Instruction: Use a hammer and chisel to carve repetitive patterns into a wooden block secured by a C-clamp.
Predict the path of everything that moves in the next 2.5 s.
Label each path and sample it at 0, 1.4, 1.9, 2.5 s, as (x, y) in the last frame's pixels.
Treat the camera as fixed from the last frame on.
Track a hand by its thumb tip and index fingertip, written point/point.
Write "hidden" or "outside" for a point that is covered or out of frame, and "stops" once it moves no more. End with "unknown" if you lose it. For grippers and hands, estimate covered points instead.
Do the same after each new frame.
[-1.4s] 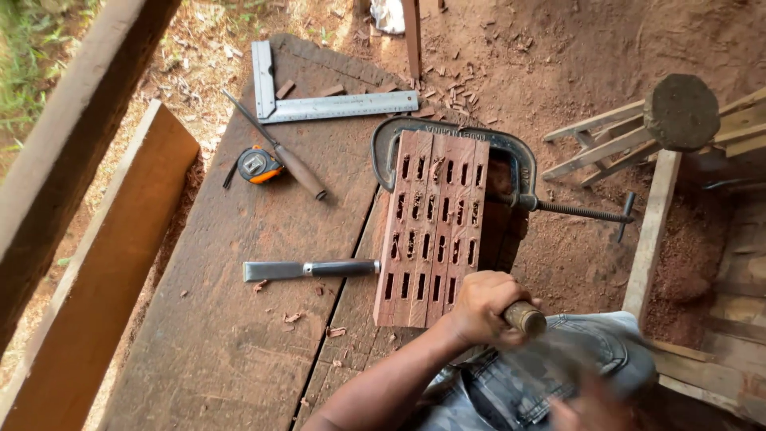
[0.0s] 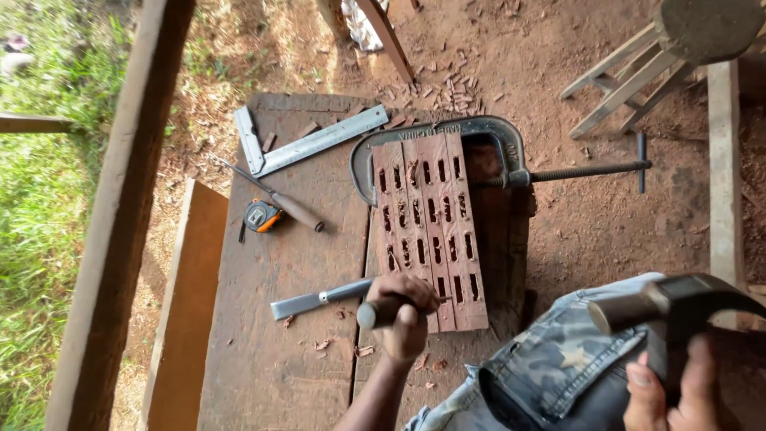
claw hammer: (670, 321) (636, 317) (645, 314) (654, 319)
narrow chisel with round wooden handle: (393, 308) (470, 259) (466, 219) (358, 336)
left hand: (412, 309)/(412, 297) (500, 244)/(485, 250) (484, 221)/(469, 188) (370, 327)/(381, 313)
right hand: (646, 369)/(693, 337) (611, 363)/(657, 336) (616, 360)/(666, 330) (628, 359)/(680, 334)

